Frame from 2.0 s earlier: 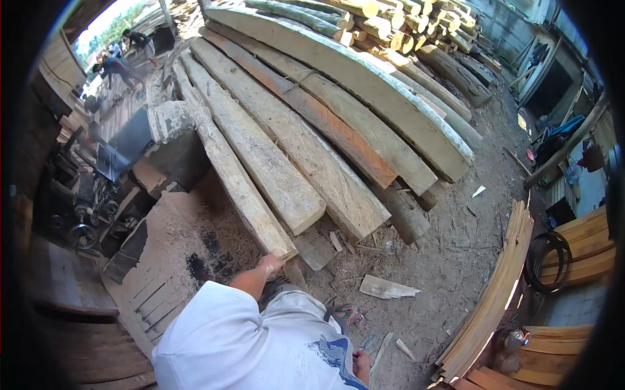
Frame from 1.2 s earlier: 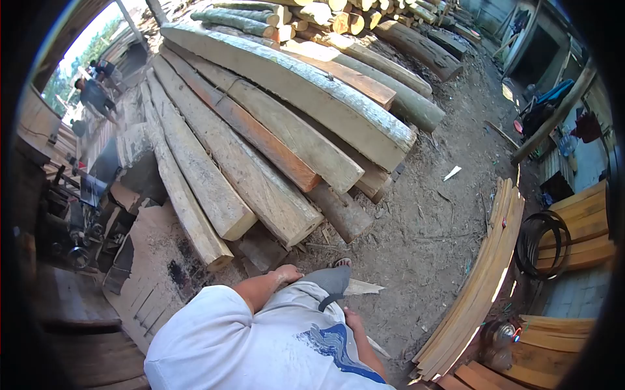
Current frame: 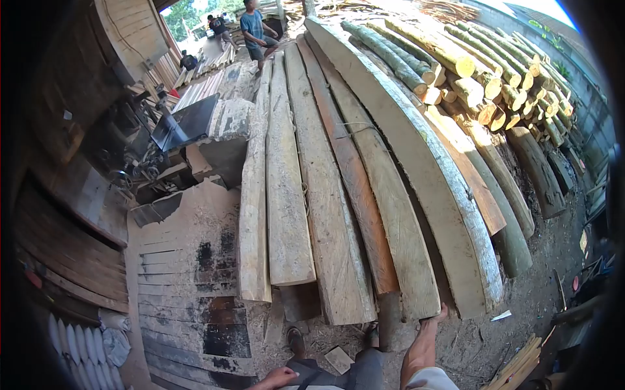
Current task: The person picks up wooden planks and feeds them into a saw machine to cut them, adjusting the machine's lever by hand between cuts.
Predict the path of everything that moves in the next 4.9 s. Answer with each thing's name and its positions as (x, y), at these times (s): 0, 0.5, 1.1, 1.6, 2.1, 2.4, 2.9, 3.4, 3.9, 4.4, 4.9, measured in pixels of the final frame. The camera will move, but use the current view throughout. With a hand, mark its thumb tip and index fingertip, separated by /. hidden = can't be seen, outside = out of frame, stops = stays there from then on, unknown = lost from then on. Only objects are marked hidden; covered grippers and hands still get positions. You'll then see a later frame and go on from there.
long pale wooden plank: (389, 195) (302, 215) (365, 220) (365, 220) (249, 226) (243, 221) (245, 224) (245, 219) (248, 226) stops
left hand: (298, 375)/(296, 368) (245, 298)/(279, 303) (345, 357)/(334, 356) (244, 327)/(242, 330) (249, 331)/(261, 333) (246, 331)/(265, 334) (249, 333)/(260, 338) (251, 333)/(255, 340) (251, 333)/(254, 338) (236, 327)/(257, 337) unknown
right hand: (446, 303)/(434, 294) (307, 343)/(309, 339) (416, 355)/(421, 358) outside (384, 356)/(381, 363) (294, 332)/(299, 334) (333, 347)/(329, 353) (355, 369)/(350, 377) (368, 357)/(362, 364) (349, 378)/(343, 384) (341, 385)/outside

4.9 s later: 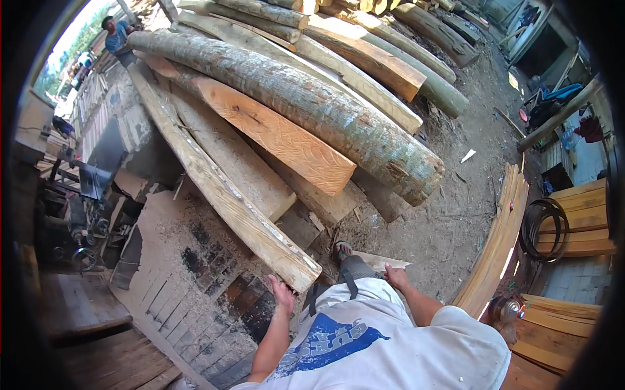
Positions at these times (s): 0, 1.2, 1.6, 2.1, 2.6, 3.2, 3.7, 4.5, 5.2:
long pale wooden plank: (210, 180) (210, 180) (197, 174) (189, 174) (138, 227) (127, 245) (131, 250) (141, 276) (185, 335)
right hand: (386, 264)/(385, 276) (342, 253)/(350, 262) (310, 245)/(308, 259) (291, 244)/(288, 252) (213, 295)/(213, 302) (190, 301)/(194, 309) (190, 298)/(184, 307) (188, 330)/(192, 325) (254, 379)/(253, 368)

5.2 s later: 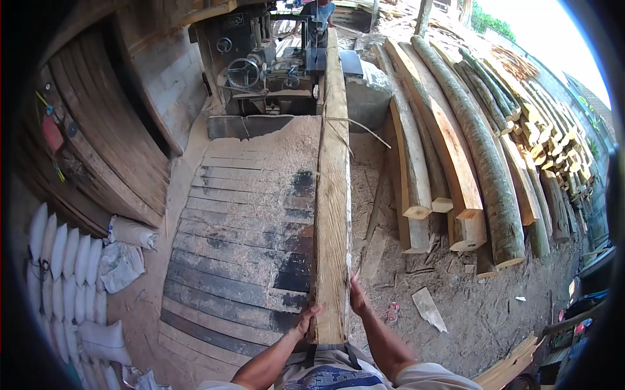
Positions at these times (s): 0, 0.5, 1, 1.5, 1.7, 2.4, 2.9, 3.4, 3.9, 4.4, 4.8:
long pale wooden plank: (333, 185) (310, 301) outside outside outside outside outside outside outside outside (268, 363)
left hand: (318, 308)/(322, 303) outside outside unknown
right hand: (349, 278)/(343, 273) outside/(322, 374) outside outside outside outside outside outside outside outside outside

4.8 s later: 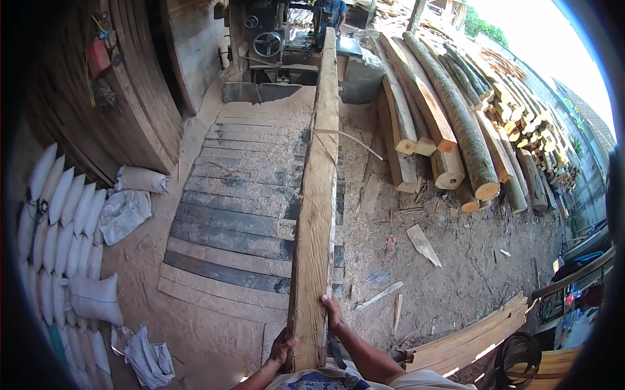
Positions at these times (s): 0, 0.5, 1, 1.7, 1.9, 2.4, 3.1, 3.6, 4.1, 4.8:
long pale wooden plank: (317, 195) (325, 139) (327, 106) (327, 78) (328, 72) (327, 57) (329, 44) (329, 37) stops
left hand: (294, 341)/(294, 330) (305, 268)/(302, 263) (315, 189)/(311, 194) (319, 119)/(316, 127) (321, 103)/(318, 113) (325, 72)/(322, 81) (325, 55)/(323, 62) (325, 46)/(325, 53) (320, 45)/(314, 54) (309, 60)/(302, 68)
right hand: (324, 297)/(321, 288) (331, 225)/(332, 223) (334, 167)/(334, 170) (335, 111)/(333, 119) (335, 101)/(332, 108) (336, 79)/(332, 86) (335, 55)/(331, 62) (331, 46)/(333, 50) (332, 41)/(335, 46) (338, 67)/(339, 71)

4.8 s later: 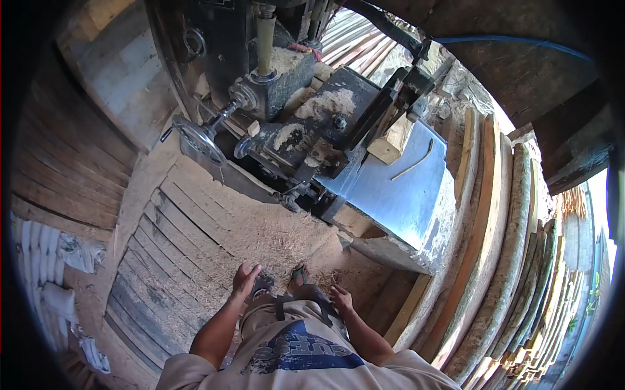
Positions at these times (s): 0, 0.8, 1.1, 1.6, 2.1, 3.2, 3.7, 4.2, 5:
long pale wooden plank: (395, 132) (395, 132) (395, 132) (362, 229) (360, 290) (390, 285) stops
left hand: (259, 266)/(245, 264) (262, 294)/(249, 278) (304, 261)/(297, 247) (313, 342)/(308, 324) (265, 327)/(258, 322) (295, 198)/(292, 197) (290, 189)/(288, 196) (232, 311)/(231, 312) (302, 195)/(293, 185)
right hand: (331, 287)/(332, 285) (300, 334)/(302, 333) (314, 320)/(317, 316) (324, 364)/(325, 354) outside (326, 204)/(327, 214) (294, 205)/(293, 206) (294, 206)/(296, 202) (294, 204)/(292, 207)

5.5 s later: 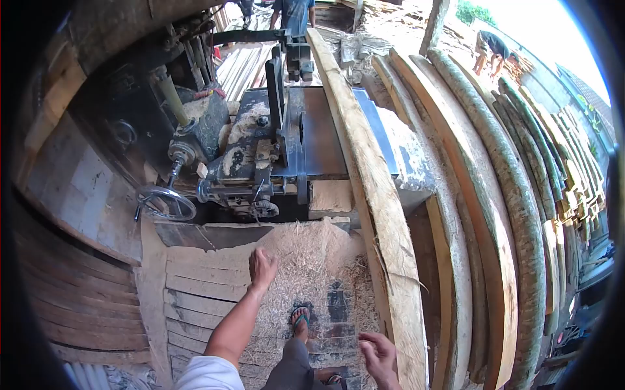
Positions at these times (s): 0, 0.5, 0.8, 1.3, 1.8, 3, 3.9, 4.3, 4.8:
long pale wooden plank: (376, 195) (387, 302) (337, 379) outside outside hidden hidden hidden hidden
left hand: (275, 258)/(264, 250) outside outside unknown
right hand: (359, 345)/(364, 329) outside outside outside unknown

